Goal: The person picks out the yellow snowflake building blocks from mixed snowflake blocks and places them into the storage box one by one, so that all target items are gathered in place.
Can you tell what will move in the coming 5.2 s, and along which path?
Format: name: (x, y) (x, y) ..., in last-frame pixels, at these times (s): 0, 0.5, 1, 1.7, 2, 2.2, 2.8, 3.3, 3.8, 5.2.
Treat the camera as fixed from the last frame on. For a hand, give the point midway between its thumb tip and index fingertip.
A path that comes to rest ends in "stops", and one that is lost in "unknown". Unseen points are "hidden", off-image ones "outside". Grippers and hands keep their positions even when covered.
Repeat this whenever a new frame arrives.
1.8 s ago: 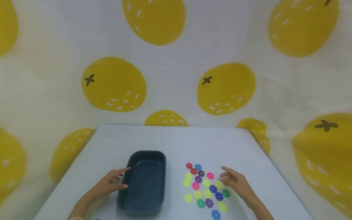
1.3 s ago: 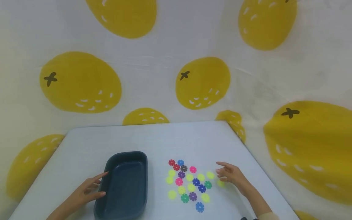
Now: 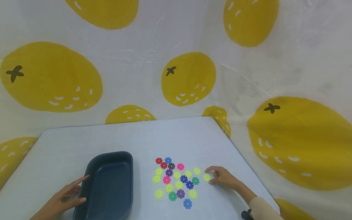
yellow snowflake block: (207, 177) (208, 178) (210, 177) (207, 175) (205, 175) (202, 176) (194, 177) (188, 176) (180, 176) (167, 175)
right hand: (207, 179) (209, 180) (208, 181) (206, 178) (204, 178) (201, 179) (194, 180) (186, 178) (178, 178) (165, 176)

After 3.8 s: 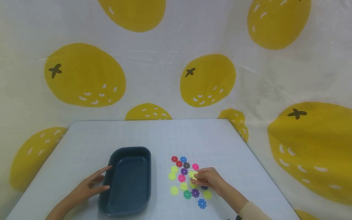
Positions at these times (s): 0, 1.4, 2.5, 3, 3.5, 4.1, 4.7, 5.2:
yellow snowflake block: (194, 175) (182, 173) (168, 172) (162, 173) (155, 170) (147, 166) (142, 164) (135, 160)
right hand: (193, 177) (181, 174) (166, 173) (160, 173) (154, 170) (145, 166) (140, 164) (133, 159)

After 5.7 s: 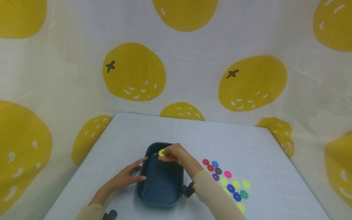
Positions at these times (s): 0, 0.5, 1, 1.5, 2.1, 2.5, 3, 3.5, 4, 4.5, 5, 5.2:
yellow snowflake block: (162, 153) (159, 152) (157, 154) (157, 156) stops
right hand: (160, 153) (157, 153) (156, 156) (158, 157) (161, 155) (159, 150) (205, 158) (226, 172) (237, 179) (237, 184) stops

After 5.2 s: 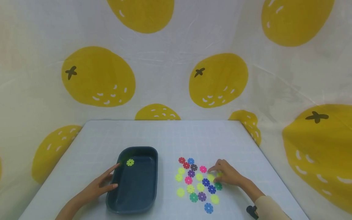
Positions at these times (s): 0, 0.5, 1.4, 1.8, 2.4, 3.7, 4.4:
yellow snowflake block: (211, 177) (211, 177) (212, 177) (213, 176) (211, 172) (206, 173) (200, 174)
right hand: (210, 179) (210, 179) (212, 179) (212, 179) (209, 174) (206, 176) (199, 176)

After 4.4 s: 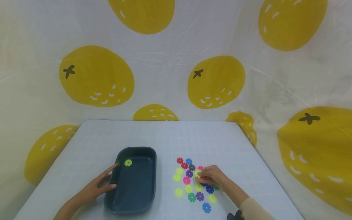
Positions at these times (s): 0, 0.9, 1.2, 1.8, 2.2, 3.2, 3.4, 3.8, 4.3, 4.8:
yellow snowflake block: (198, 174) (190, 174) (186, 173) (182, 174) (180, 174) (174, 174) (173, 174) (172, 174) (172, 172) (169, 171)
right hand: (197, 176) (189, 176) (185, 175) (181, 175) (179, 175) (172, 176) (172, 176) (171, 174) (170, 174) (167, 172)

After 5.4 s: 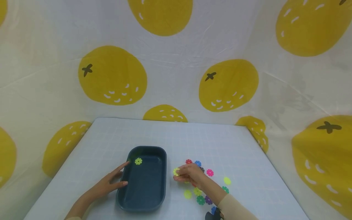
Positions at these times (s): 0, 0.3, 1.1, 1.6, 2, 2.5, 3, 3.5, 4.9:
yellow snowflake block: (177, 172) (175, 172) (171, 170) (167, 169) (162, 168) (157, 167) (148, 164) (143, 162) (137, 157)
right hand: (174, 172) (173, 172) (169, 171) (164, 169) (159, 168) (154, 167) (145, 165) (140, 163) (135, 158)

